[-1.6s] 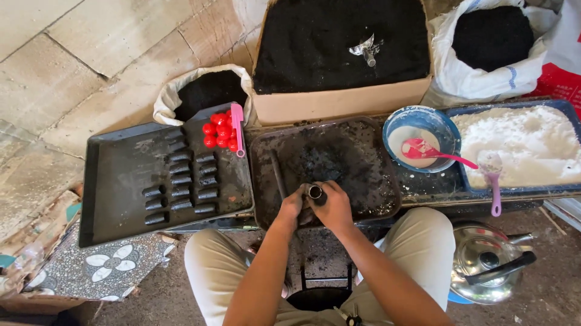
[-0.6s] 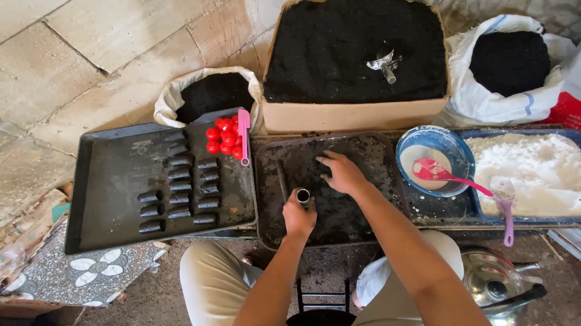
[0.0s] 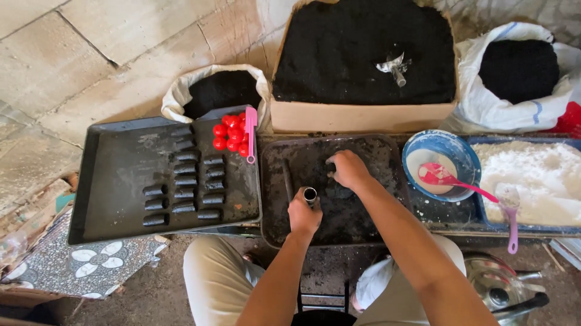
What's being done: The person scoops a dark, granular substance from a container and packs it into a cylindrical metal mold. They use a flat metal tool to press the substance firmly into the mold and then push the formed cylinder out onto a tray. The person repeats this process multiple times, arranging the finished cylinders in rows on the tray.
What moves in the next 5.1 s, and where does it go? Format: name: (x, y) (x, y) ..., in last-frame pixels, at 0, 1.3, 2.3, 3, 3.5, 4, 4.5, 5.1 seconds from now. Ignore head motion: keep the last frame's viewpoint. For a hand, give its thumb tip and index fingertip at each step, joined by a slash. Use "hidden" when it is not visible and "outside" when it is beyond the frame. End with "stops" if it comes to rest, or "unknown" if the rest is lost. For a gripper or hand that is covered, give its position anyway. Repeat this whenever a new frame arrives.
right hand: (336, 174)/(330, 160) (331, 167)/(332, 157) (330, 163)/(350, 159) (306, 185)/(307, 175) (307, 185)/(308, 177) (312, 182)/(315, 174) (312, 189)/(311, 182) (311, 189)/(311, 180)

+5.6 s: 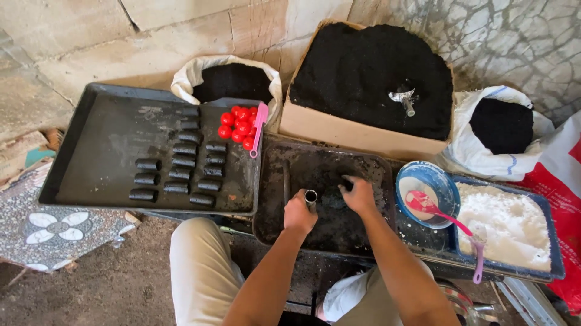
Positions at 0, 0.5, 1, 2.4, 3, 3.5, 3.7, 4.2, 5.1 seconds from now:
left hand: (312, 206)/(308, 198) (312, 206)/(308, 197) (312, 206)/(309, 197) (312, 207)/(308, 198) (314, 205)/(311, 198) (312, 206)/(310, 199) (316, 204)/(309, 196) (320, 191)/(314, 199) (318, 192)/(312, 197)
right hand: (339, 184)/(344, 178) (334, 180)/(338, 172) (328, 176)/(330, 168) (348, 177)/(343, 173) (318, 191)/(318, 182) (342, 190)/(344, 185) (349, 188)/(353, 184) (353, 189)/(351, 179) (350, 207)/(350, 183)

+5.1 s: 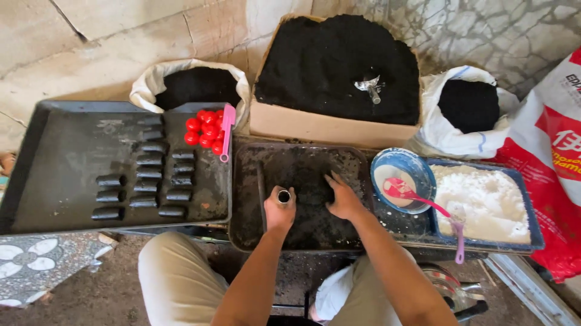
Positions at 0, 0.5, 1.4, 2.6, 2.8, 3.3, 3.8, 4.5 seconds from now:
right hand: (325, 203)/(324, 178) (326, 202)/(330, 202) (289, 185)/(294, 177) (290, 196)/(292, 189) (292, 194)/(292, 191) (291, 192)/(290, 191) (293, 194)/(293, 195) (297, 177)/(307, 165)

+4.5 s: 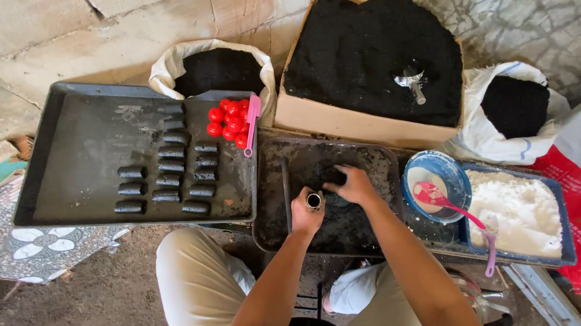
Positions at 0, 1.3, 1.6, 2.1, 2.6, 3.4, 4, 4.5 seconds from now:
right hand: (327, 180)/(336, 166) (320, 195)/(316, 185) (316, 197)/(311, 185) (331, 213)/(317, 207) (332, 210)/(323, 203) (327, 211)/(319, 203) (321, 180)/(318, 164) (317, 176)/(317, 171)

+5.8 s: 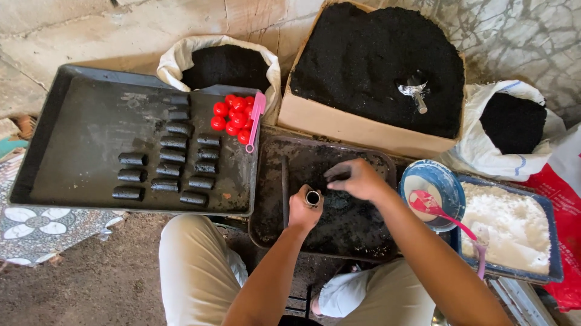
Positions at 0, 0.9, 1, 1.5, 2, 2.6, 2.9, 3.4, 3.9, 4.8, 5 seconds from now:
right hand: (328, 187)/(328, 176) (325, 209)/(317, 202) (323, 210)/(317, 201) (322, 214)/(319, 206) (316, 213)/(319, 208) (319, 213)/(317, 205) (322, 214)/(317, 208) (318, 215)/(319, 208) (320, 217)/(322, 207) (321, 215)/(322, 208) (320, 212)/(317, 203)

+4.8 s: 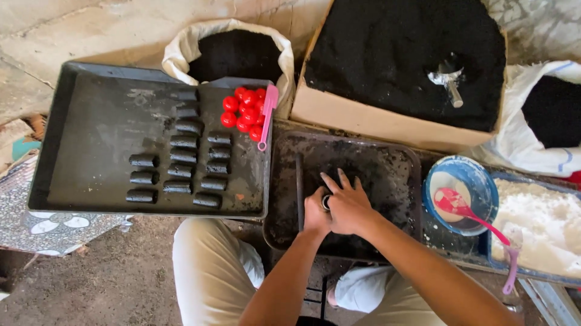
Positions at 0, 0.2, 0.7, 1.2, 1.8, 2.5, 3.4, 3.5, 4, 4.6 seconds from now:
right hand: (337, 223)/(338, 215) (336, 220)/(332, 210) (336, 225)/(336, 216) (336, 222)/(334, 213) (335, 223)/(334, 215) (342, 171)/(341, 164) (330, 155)/(335, 145) (331, 156)/(333, 148) (345, 166)/(345, 164) (343, 172)/(347, 171)

